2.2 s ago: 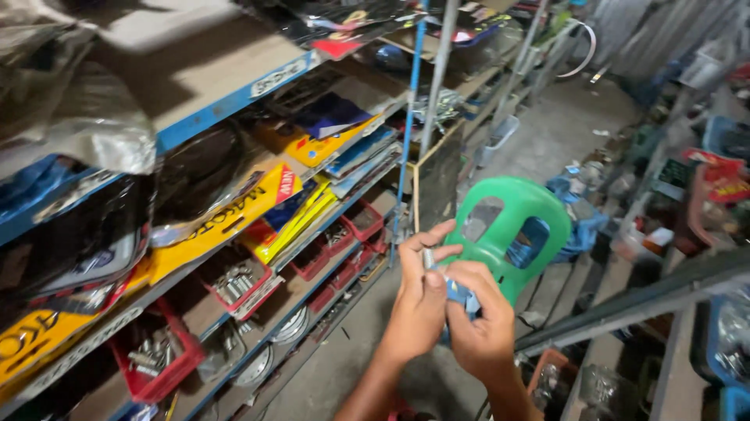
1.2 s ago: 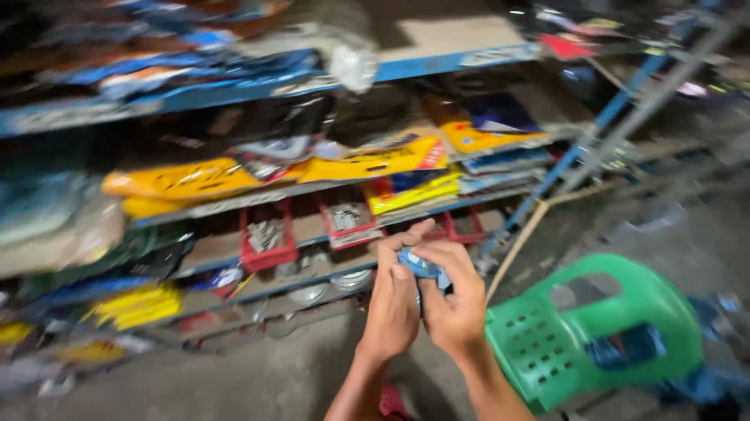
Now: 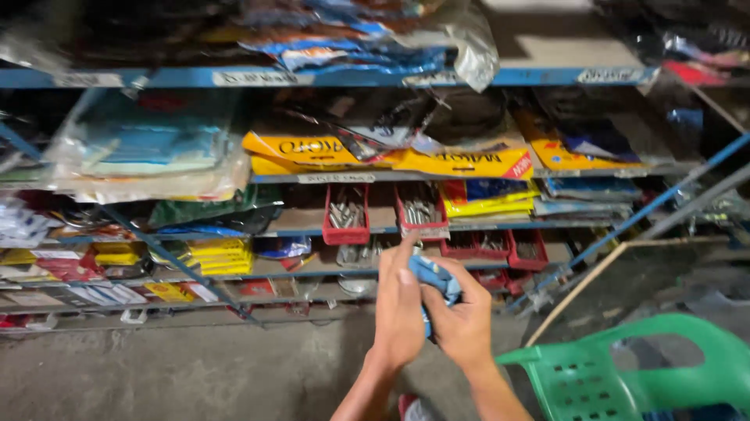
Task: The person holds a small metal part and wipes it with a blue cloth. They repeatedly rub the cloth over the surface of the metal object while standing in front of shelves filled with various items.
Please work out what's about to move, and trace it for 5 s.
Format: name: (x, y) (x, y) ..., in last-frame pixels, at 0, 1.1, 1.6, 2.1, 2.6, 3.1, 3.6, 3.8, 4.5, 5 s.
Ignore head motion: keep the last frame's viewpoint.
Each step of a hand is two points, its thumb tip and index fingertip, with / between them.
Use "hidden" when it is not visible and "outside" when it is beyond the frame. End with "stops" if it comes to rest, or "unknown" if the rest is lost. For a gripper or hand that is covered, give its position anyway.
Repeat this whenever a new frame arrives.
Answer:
blue cloth: (432, 284) (430, 278) (463, 252) (455, 248) (443, 256) (427, 278) (441, 282) (433, 277) stops
silver metal spring: hidden (417, 253) (445, 244) (437, 231) (416, 236) (407, 247) (414, 270) (408, 264) (408, 255) (409, 258)
left hand: (407, 271)/(415, 237) (411, 286)/(414, 249) (445, 265)/(445, 232) (446, 264)/(435, 218) (418, 256)/(416, 232) (415, 287)/(406, 232) (420, 296)/(410, 251) (424, 293)/(412, 249) (414, 283)/(407, 239) (417, 283)/(409, 243)
right hand: (423, 292)/(425, 264) (426, 280)/(421, 260) (464, 260)/(451, 239) (457, 256)/(445, 233) (444, 246)/(448, 223) (423, 280)/(417, 255) (438, 278)/(426, 257) (432, 286)/(414, 249) (434, 287)/(419, 253) (429, 287)/(413, 257)

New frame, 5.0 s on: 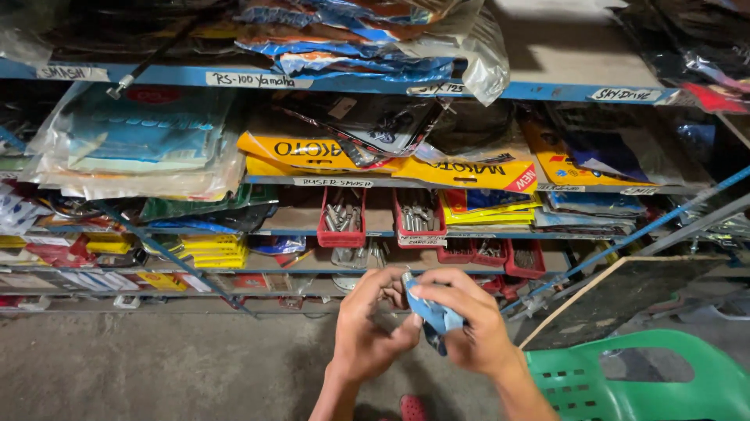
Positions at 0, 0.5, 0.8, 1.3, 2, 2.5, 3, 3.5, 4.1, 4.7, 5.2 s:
blue cloth: (435, 315) (433, 316) (431, 313) (432, 334) (440, 332) (431, 323) (427, 334) (437, 334) (448, 327) (436, 331) (449, 296)
silver metal spring: (410, 291) (415, 306) (416, 306) (407, 295) (415, 301) (413, 310) (403, 303) (400, 296) (416, 288) (407, 288) (401, 289)
left hand: (417, 318)/(411, 275) (418, 324)/(412, 282) (416, 329)/(412, 280) (412, 328)/(407, 281) (422, 330)/(411, 277) (418, 333)/(407, 280) (417, 330)/(401, 278) (412, 317)/(393, 273) (415, 311)/(399, 274) (408, 300)/(396, 266) (402, 300)/(388, 266)
right hand: (429, 321)/(414, 291) (440, 322)/(411, 293) (442, 324)/(411, 289) (425, 336)/(410, 313) (446, 341)/(425, 298) (416, 327)/(410, 292) (421, 341)/(405, 310) (435, 329)/(426, 294) (443, 309)/(431, 284) (430, 305)/(410, 291) (440, 288)/(447, 263)

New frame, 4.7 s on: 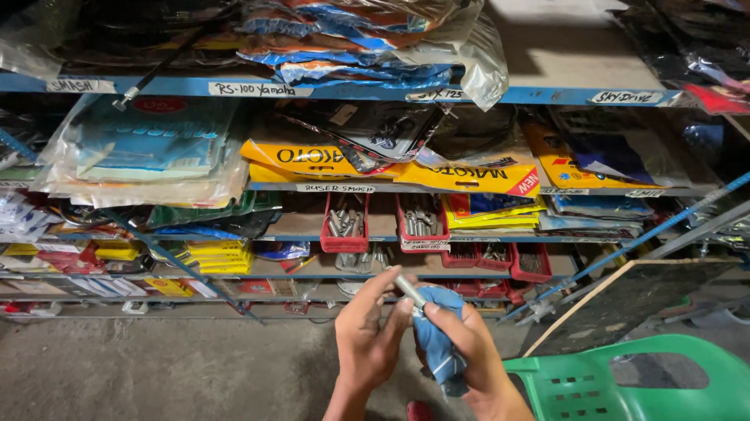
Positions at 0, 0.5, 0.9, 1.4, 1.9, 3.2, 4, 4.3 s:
blue cloth: (441, 336) (454, 300) (438, 311) (443, 306) (437, 319) (436, 319) (437, 312) (437, 318)
left hand: (411, 304)/(400, 270) (406, 305)/(392, 270) (413, 308)/(397, 274) (413, 323)/(414, 272) (422, 327)/(411, 273) (419, 329)/(408, 274) (422, 335)/(405, 281) (419, 336)/(402, 280)
right hand: (434, 310)/(415, 295) (445, 292)/(452, 266) (424, 310)/(425, 281) (428, 297)/(431, 274) (442, 332)/(422, 292) (433, 321)/(415, 307) (445, 324)/(416, 297) (449, 327)/(416, 306)

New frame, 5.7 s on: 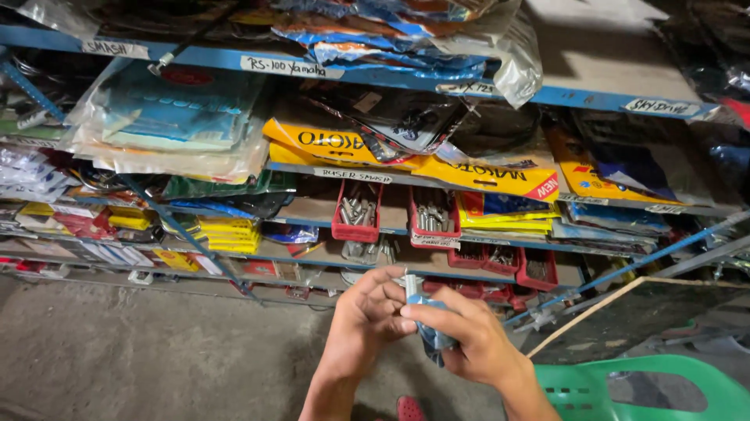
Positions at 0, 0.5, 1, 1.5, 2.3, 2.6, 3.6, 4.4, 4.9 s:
blue cloth: (431, 325) (438, 313) (433, 309) (434, 310) (438, 303) (429, 304) (436, 300) (431, 308) (437, 301)
left hand: (411, 328)/(403, 274) (421, 330)/(414, 277) (417, 329)/(415, 276) (418, 333)/(415, 279) (418, 332)/(423, 279) (413, 316)/(412, 277) (417, 331)/(424, 278) (407, 312)/(404, 271) (420, 324)/(412, 269)
right hand: (439, 345)/(408, 313) (433, 317)/(415, 296) (432, 320)/(415, 292) (427, 318)/(412, 296) (447, 320)/(415, 288) (438, 326)/(402, 295) (444, 318)/(414, 286) (436, 333)/(405, 302) (441, 316)/(412, 291)

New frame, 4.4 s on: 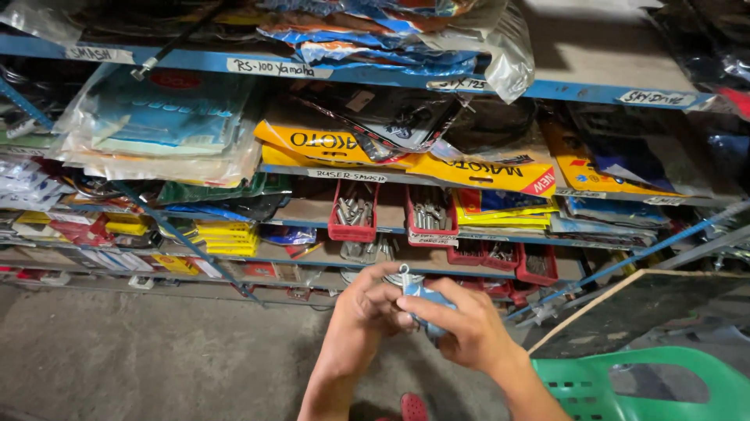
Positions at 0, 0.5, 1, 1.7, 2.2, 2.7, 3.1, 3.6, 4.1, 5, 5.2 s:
blue cloth: (430, 306) (436, 299) (431, 305) (428, 309) (424, 295) (424, 291) (409, 302) (378, 237) (437, 252) (439, 267) (444, 262)
silver metal spring: (408, 289) (416, 293) (412, 295) (409, 290) (412, 289) (411, 282) (386, 257) (355, 211) hidden hidden hidden
red plastic bin of springs with white label: (431, 215) (431, 215) (431, 215) (431, 215) (431, 215) (431, 215) (431, 215) (431, 215) (435, 207) (445, 217) (447, 216)
left hand: (406, 311)/(403, 270) (419, 323)/(411, 268) (414, 328)/(414, 277) (399, 316)/(399, 274) (403, 310)/(410, 281) (399, 304)/(403, 276) (383, 284)/(381, 267) (356, 225)/(354, 225) (417, 236)/(424, 228) (433, 269)/(436, 249) (437, 251)/(436, 240)
right hand: (436, 332)/(404, 300) (441, 314)/(411, 290) (441, 325)/(406, 302) (429, 329)/(402, 305) (440, 311)/(408, 273) (431, 305)/(403, 273) (418, 311)/(396, 273) (384, 236)/(373, 211) (445, 256)/(439, 226) (443, 275)/(440, 252) (444, 268)/(443, 245)

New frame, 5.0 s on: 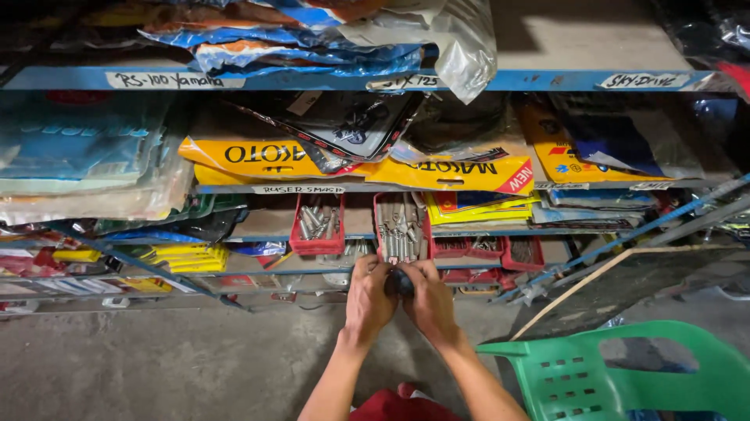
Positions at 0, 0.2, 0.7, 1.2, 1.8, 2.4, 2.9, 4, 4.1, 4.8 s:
blue cloth: (400, 282) (403, 278) (404, 284) (406, 284) (405, 282) (408, 272) (427, 291) (381, 354) (378, 355) (389, 354)
silver metal spring: hidden hidden hidden hidden hidden (384, 245) (389, 271) (354, 323) (351, 322) (371, 330)
left hand: (392, 287)/(393, 265) (393, 268)/(392, 257) (392, 260)/(396, 244) (400, 255)/(395, 243) (397, 256)/(394, 251) (379, 240)/(369, 227) (379, 267)/(378, 250) (353, 366)/(353, 303) (349, 364)/(350, 302) (387, 383)/(369, 317)
right hand: (404, 290)/(399, 266) (403, 284)/(401, 261) (407, 289)/(401, 263) (407, 284)/(401, 262) (409, 288)/(403, 263) (417, 282)/(406, 254) (419, 279)/(418, 257) (370, 334)/(371, 313) (376, 330)/(371, 310) (389, 364)/(379, 348)

